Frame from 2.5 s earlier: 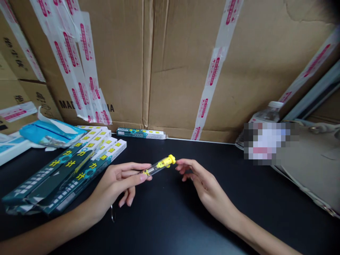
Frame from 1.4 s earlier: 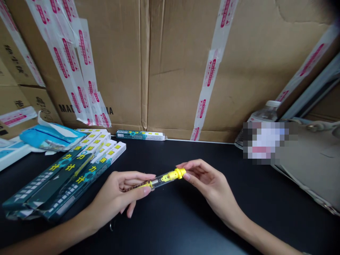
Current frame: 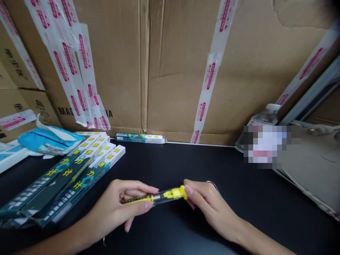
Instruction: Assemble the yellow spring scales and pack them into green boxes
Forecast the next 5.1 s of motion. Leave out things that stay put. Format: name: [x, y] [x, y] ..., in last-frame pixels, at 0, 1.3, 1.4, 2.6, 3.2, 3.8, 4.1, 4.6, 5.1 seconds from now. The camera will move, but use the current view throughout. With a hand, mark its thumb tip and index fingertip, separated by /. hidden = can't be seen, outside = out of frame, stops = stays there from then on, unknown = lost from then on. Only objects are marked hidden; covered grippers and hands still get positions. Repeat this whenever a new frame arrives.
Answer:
yellow and clear spring scale: [151, 199] [150, 192] stops
left hand: [154, 203]/[158, 196] [154, 193]/[155, 185] [154, 194]/[156, 185] [152, 200]/[158, 189] [151, 201]/[159, 189] [155, 201]/[158, 190] stops
right hand: [184, 185]/[196, 208] [182, 184]/[179, 180] [183, 185]/[183, 185] [180, 186]/[176, 173] [182, 185]/[178, 174] [182, 184]/[178, 174] [181, 184]/[178, 176] [180, 184]/[179, 184] [182, 186]/[178, 180]

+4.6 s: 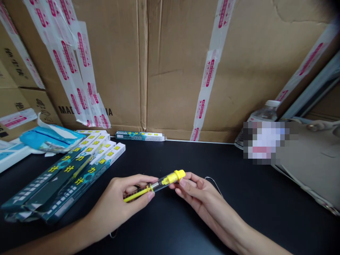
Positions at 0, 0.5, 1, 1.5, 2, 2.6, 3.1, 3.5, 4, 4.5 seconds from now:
right hand: [179, 179]/[178, 179] [180, 181]/[177, 176] [179, 181]/[174, 168] [177, 180]/[174, 169] [176, 179]/[172, 169] [177, 179]/[173, 175] [176, 180]/[172, 170] [176, 180]/[172, 169] [176, 182]/[173, 176] [175, 184]/[175, 184]

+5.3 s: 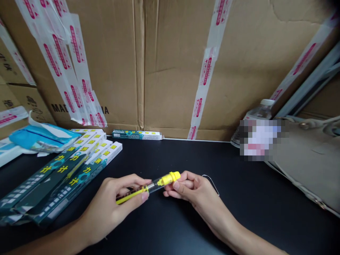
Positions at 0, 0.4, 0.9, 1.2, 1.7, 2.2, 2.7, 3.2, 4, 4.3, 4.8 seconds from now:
yellow and clear spring scale: [144, 189] [144, 189] [144, 190] [144, 189] [144, 189] [144, 188] [147, 185] [148, 188] [144, 196] [146, 186] [147, 181]
left hand: [150, 195]/[152, 187] [150, 194]/[152, 186] [150, 194]/[152, 187] [149, 194]/[152, 187] [150, 192]/[151, 186] [150, 192]/[151, 184] [151, 185]/[153, 182] [153, 189]/[155, 183] [147, 187]/[156, 185] [141, 178]/[155, 173] [144, 172]/[146, 180]
right hand: [171, 182]/[176, 186] [172, 182]/[171, 171] [172, 185]/[173, 179] [172, 183]/[173, 176] [171, 183]/[172, 181] [173, 182]/[171, 166] [177, 180]/[174, 164] [181, 173]/[175, 164] [178, 179]/[173, 170] [179, 174]/[176, 166] [179, 176]/[176, 170]

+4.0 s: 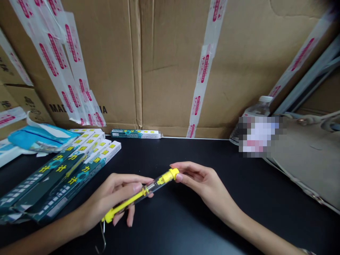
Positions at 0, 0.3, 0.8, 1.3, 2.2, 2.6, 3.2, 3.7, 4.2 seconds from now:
yellow and clear spring scale: [142, 193] [144, 184] [145, 179] [144, 179] [146, 185] [140, 191] [136, 191] stops
left hand: [145, 184]/[154, 183] [139, 176]/[153, 171] [141, 170]/[144, 178] [141, 172]/[139, 176] [147, 184]/[151, 170] [176, 194]/[172, 179] [165, 192]/[162, 190] [165, 192]/[160, 186] [164, 194]/[158, 189]
right hand: [175, 177]/[171, 168] [177, 171]/[174, 164] [176, 174]/[174, 167] [177, 176]/[173, 166] [178, 174]/[176, 173] [172, 184]/[170, 184] [169, 185]/[166, 185] [166, 186]/[164, 181] [170, 186]/[167, 189]

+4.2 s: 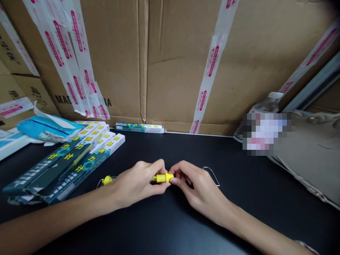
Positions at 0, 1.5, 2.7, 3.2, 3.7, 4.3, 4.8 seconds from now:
left hand: [168, 185]/[161, 180] [174, 188]/[166, 181] [170, 190]/[165, 184] [168, 191]/[164, 181] [169, 190]/[164, 180] stops
right hand: [173, 177]/[170, 180] [171, 175]/[176, 192] [173, 177]/[180, 197] [173, 180]/[174, 187] [174, 182]/[174, 185] [170, 177]/[171, 183] [171, 171]/[179, 189]

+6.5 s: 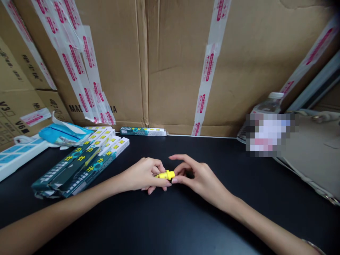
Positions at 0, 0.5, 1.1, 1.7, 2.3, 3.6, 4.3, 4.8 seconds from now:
yellow and clear spring scale: [145, 178] [145, 178] [145, 179] [145, 179] [145, 177] [143, 182] [143, 181] [143, 188]
U-shaped metal wire handle: [211, 176] [211, 176] [211, 176] [211, 176] [216, 183] [175, 176] [175, 182] [175, 182]
left hand: [174, 185]/[165, 180] [171, 186]/[164, 180] [170, 185]/[165, 179] [174, 184]/[165, 180] [176, 179]/[165, 180] [173, 165]/[165, 178] [175, 180]/[164, 182] [174, 184]/[165, 185]
right hand: [172, 177]/[169, 160] [169, 177]/[165, 174] [171, 178]/[165, 174] [194, 166]/[189, 161] [210, 177]/[212, 178] [176, 170]/[170, 171] [180, 176]/[170, 178] [180, 179]/[179, 189]

